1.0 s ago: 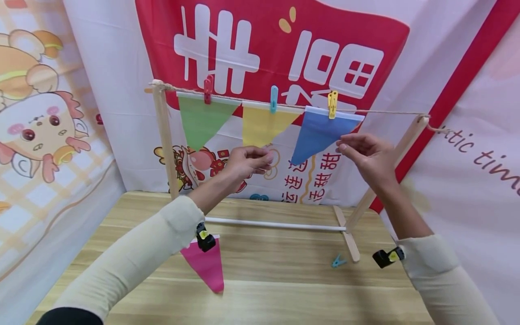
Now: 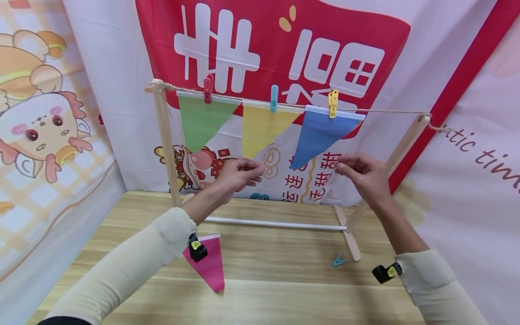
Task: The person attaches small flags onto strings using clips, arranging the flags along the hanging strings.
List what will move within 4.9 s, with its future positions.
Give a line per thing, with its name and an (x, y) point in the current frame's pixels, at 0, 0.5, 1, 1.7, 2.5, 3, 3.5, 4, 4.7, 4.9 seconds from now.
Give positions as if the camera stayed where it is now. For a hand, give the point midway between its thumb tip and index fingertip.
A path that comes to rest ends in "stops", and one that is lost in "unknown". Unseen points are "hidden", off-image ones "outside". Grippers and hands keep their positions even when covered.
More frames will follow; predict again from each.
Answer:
left hand: (259, 168) (256, 172) (251, 177) (241, 186) (227, 195) (222, 200) (221, 202) (220, 205) (215, 215) (213, 217)
right hand: (334, 161) (331, 169) (331, 177) (331, 188) (332, 206) (331, 210) (332, 214) (333, 220) (334, 235) (336, 241)

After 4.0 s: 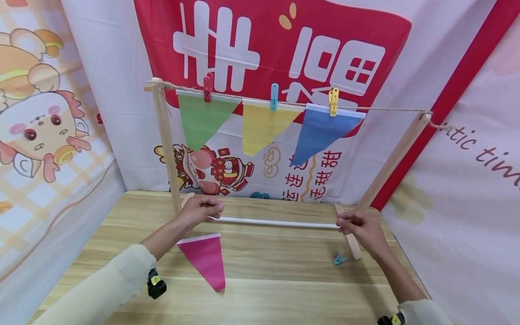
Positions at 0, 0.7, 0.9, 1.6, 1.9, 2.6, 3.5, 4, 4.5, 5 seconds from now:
pink triangular flag: (208, 258) (208, 258) (208, 258) (208, 258) (208, 258) (209, 258) (216, 254) (218, 249) (221, 243) (228, 240)
light blue clothespin: (339, 260) (339, 260) (339, 260) (339, 260) (339, 260) (337, 260) (336, 259) (335, 255) (336, 246) (337, 239)
left hand: (220, 204) (216, 214) (213, 216) (201, 224) (197, 227) (193, 235) (199, 236) (206, 229) (208, 224) (215, 220)
right hand: (334, 219) (335, 234) (336, 240) (343, 251) (341, 253) (335, 252) (331, 251) (332, 246) (330, 236) (331, 230)

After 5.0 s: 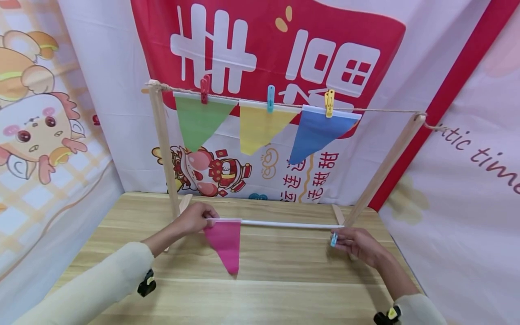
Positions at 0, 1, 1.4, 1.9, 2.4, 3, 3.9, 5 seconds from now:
pink triangular flag: (226, 241) (234, 228) (235, 226) (236, 224) (239, 220) (243, 213) (258, 197) (272, 188)
light blue clothespin: (334, 239) (338, 227) (342, 224) (339, 222) (339, 216) (340, 205) (342, 186) (346, 173)
left hand: (212, 222) (219, 208) (221, 206) (224, 204) (226, 199) (232, 191) (246, 176) (259, 165)
right hand: (328, 231) (332, 217) (333, 215) (332, 214) (333, 206) (335, 194) (337, 177) (340, 162)

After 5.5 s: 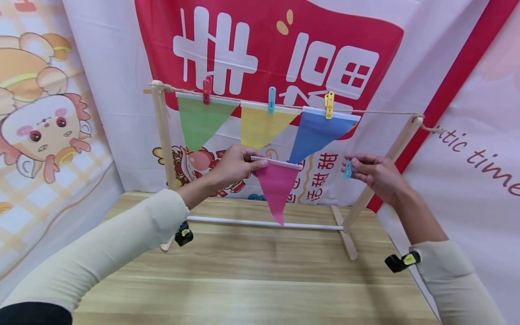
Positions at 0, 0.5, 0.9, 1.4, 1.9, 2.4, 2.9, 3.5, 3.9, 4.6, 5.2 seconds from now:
pink triangular flag: (277, 184) (286, 181) (292, 179) (299, 170) (313, 165) (324, 163) (341, 163) (352, 159) (364, 154) (377, 145) (382, 142)
light blue clothespin: (348, 169) (351, 162) (353, 160) (356, 151) (364, 140) (371, 129) (374, 122) (376, 113) (381, 105) (387, 100) (387, 101)
left hand: (264, 162) (273, 158) (278, 156) (283, 144) (294, 139) (308, 135) (323, 134) (334, 131) (342, 126) (352, 120) (358, 119)
right hand: (343, 157) (347, 151) (348, 150) (352, 140) (361, 127) (368, 116) (371, 109) (372, 99) (377, 92) (385, 85) (384, 87)

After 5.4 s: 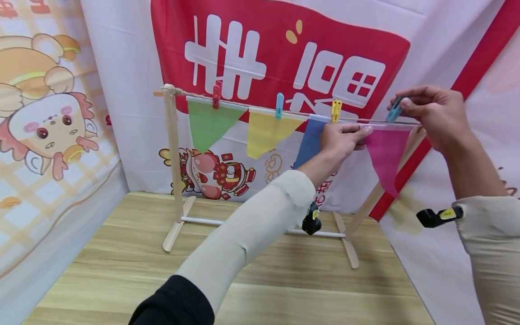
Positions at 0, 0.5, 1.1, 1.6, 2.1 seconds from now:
light blue clothespin: (394, 110) (391, 117) stops
right hand: (392, 95) (390, 99) (386, 105) (384, 105) (384, 99)

